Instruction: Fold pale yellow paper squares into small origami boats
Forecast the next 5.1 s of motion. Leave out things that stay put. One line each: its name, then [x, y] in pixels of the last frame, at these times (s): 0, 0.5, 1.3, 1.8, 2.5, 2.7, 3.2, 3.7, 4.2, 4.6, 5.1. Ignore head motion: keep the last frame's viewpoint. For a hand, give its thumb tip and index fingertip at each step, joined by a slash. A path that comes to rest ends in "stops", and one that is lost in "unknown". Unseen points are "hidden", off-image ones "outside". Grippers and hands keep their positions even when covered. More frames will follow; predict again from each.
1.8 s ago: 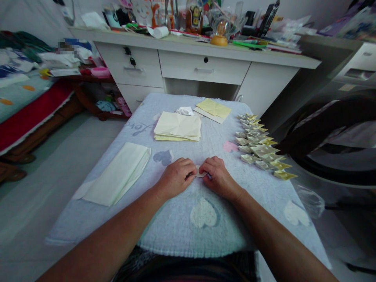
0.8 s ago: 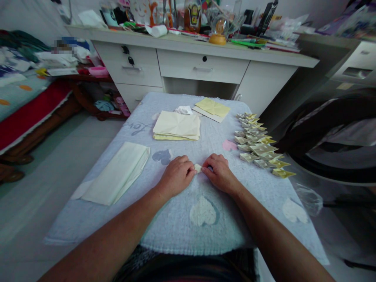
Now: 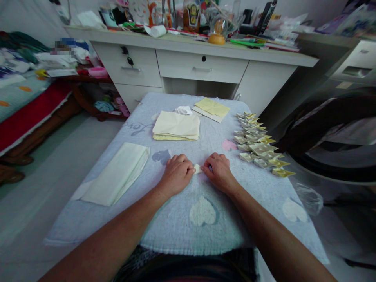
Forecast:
left hand: [193, 169]/[191, 173] [193, 171]/[190, 171] [192, 172]/[191, 171] [191, 172]/[191, 169] [192, 172]/[193, 171] [191, 173]/[194, 171] [198, 169]/[195, 171] [197, 166]/[195, 169] [197, 166]/[194, 169] [197, 166]/[194, 170] [199, 163]/[196, 166]
right hand: [201, 167]/[204, 170] [202, 167]/[204, 168] [196, 170]/[199, 168] [203, 170]/[204, 165] [201, 172]/[201, 168] [202, 171]/[202, 170] [199, 170]/[200, 174] [197, 172]/[199, 174] [199, 171]/[201, 177] [201, 166]/[204, 178] [195, 172]/[195, 173]

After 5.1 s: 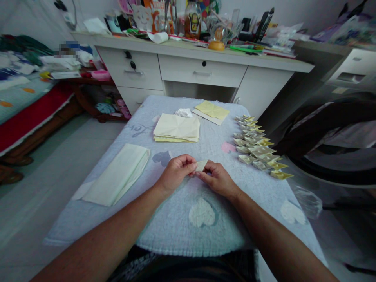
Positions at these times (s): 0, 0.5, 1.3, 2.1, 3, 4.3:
left hand: [198, 165]/[196, 167] [198, 165]/[195, 168] [202, 174]/[198, 163] [198, 166]/[197, 162] [194, 162]/[196, 159] [204, 171]/[199, 175]
right hand: [195, 173]/[194, 175] [198, 168]/[200, 176] [200, 169]/[202, 175] [208, 169]/[202, 166] [204, 172]/[195, 165] [200, 168]/[202, 172]

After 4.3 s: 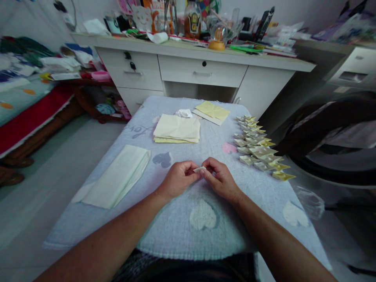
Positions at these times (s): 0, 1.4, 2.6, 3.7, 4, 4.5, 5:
left hand: [205, 173]/[200, 176] [202, 172]/[199, 172] [193, 173]/[198, 176] [197, 178]/[196, 182] stops
right hand: [201, 170]/[203, 174] [202, 169]/[203, 173] [202, 180]/[199, 175] [200, 177]/[198, 180] [203, 178]/[200, 177] [202, 177]/[202, 179] [201, 177]/[202, 181]

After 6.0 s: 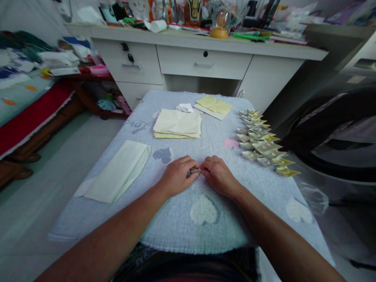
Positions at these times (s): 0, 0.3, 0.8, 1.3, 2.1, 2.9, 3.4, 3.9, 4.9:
left hand: [198, 173]/[198, 172] [198, 170]/[198, 174] [197, 170]/[197, 174] [197, 171]/[196, 174] [197, 169]/[197, 173] [190, 173]/[194, 172] [191, 171]/[192, 174] [192, 169]/[192, 173] [194, 169]/[192, 168]

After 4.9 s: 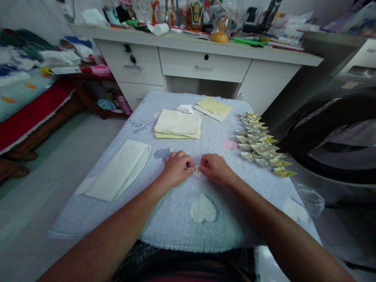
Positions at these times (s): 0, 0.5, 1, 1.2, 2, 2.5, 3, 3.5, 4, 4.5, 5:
small folded pale yellow origami paper: [197, 171] [198, 171] [198, 171] [198, 171] [198, 168] [197, 164] [197, 167] [196, 168] [198, 164] stops
left hand: [193, 169]/[192, 168] [195, 166]/[193, 166] [195, 167]/[193, 164] [196, 170]/[195, 165] [196, 172]/[199, 161] [194, 168]/[198, 159] [199, 167]/[198, 166] [197, 165]/[197, 166] [197, 163]/[197, 165] [181, 153]/[185, 150] [133, 172]/[119, 157]

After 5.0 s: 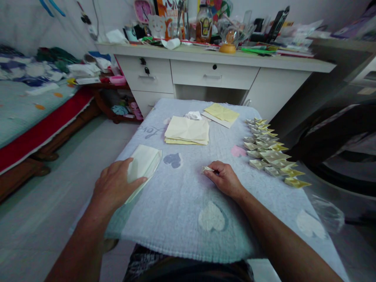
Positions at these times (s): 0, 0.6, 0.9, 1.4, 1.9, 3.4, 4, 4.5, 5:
long folded off-white paper sheet: [134, 172] [133, 168] [127, 168] [119, 162] [116, 161] stops
left hand: [144, 176]/[131, 161] [134, 170]/[130, 161] [123, 164]/[126, 160] [114, 162]/[118, 162] [110, 160]/[110, 167] [107, 161]/[109, 163] [111, 162]/[112, 161] [111, 164]/[111, 159] [112, 163]/[111, 162]

